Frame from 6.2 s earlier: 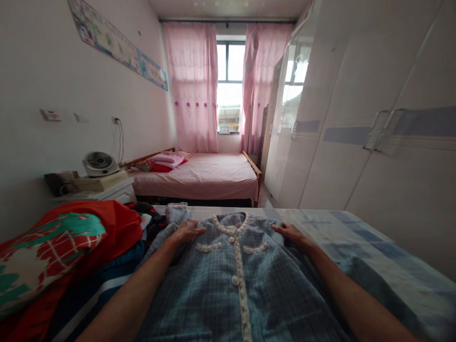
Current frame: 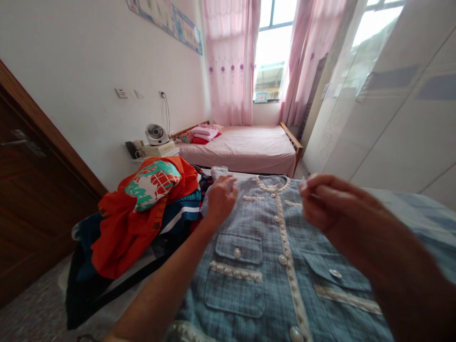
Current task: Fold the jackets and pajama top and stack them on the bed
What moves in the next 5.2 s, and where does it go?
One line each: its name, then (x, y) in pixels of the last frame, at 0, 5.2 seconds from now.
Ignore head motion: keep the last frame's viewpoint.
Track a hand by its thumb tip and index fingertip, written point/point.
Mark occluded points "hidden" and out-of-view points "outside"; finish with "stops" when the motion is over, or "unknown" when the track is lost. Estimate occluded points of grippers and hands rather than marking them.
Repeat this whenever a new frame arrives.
light blue tweed jacket: (274, 261) (279, 244)
left hand: (236, 187)/(239, 182) (237, 215)/(241, 212)
right hand: (307, 199)/(294, 199) (346, 264)/(321, 240)

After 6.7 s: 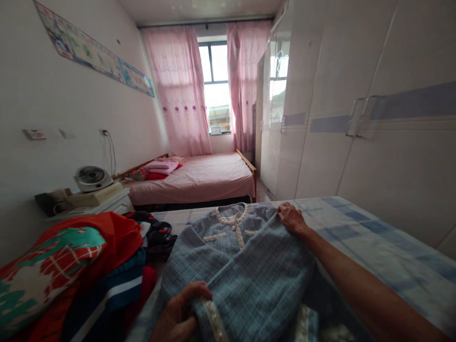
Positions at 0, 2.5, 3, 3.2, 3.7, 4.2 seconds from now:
light blue tweed jacket: (239, 266) outside outside outside outside outside
left hand: (190, 325)/(207, 303) outside/(158, 329) outside (136, 308)/(134, 291) (160, 293)/(161, 296) (153, 291)/(151, 282)
right hand: (279, 212)/(276, 213) (362, 302)/(361, 276) (383, 332)/(369, 301) (343, 269)/(337, 259) (318, 262)/(324, 271) (332, 258)/(331, 252)

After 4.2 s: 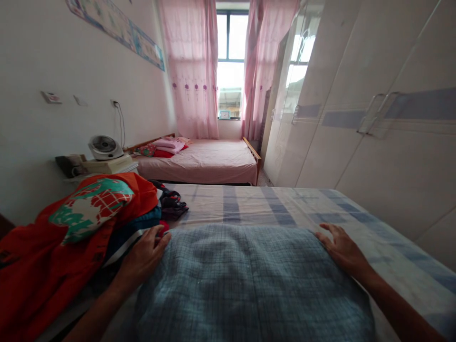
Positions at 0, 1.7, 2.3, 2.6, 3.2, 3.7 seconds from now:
light blue tweed jacket: (251, 282) (298, 265) (295, 277) (309, 271) (289, 277) (301, 272)
left hand: (171, 232)/(168, 228) (357, 287)/(364, 271) (297, 257)/(295, 236) (301, 255)/(298, 229) (271, 240)/(260, 221) (306, 317)/(306, 286)
right hand: (317, 229)/(317, 227) (454, 333)/(444, 290) (310, 233)/(309, 231) (322, 223)/(317, 220) (294, 243)/(292, 228) (343, 277)/(346, 267)

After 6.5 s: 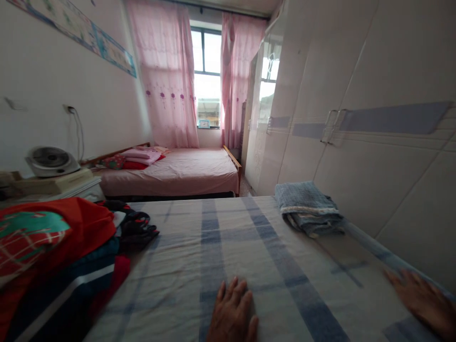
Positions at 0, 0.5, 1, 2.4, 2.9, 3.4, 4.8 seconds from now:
orange jacket with green print: (43, 242) (43, 242) (43, 242) (233, 286) (240, 295) (229, 305) (230, 280)
left hand: (255, 316)/(253, 295) (263, 312)/(255, 295) (256, 309)/(251, 288) (170, 192)/(189, 192) (171, 281)/(182, 279) outside/(199, 323) (166, 266)/(167, 260)

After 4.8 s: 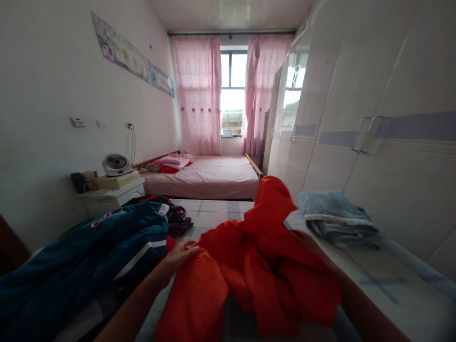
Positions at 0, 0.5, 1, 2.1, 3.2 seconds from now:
orange jacket with green print: (253, 266) (248, 268) (244, 277) (247, 242) (247, 252)
left hand: (205, 243)/(203, 241) (204, 241)/(209, 237) (176, 241)/(175, 228) (209, 205)/(214, 197) (225, 256)/(236, 256)

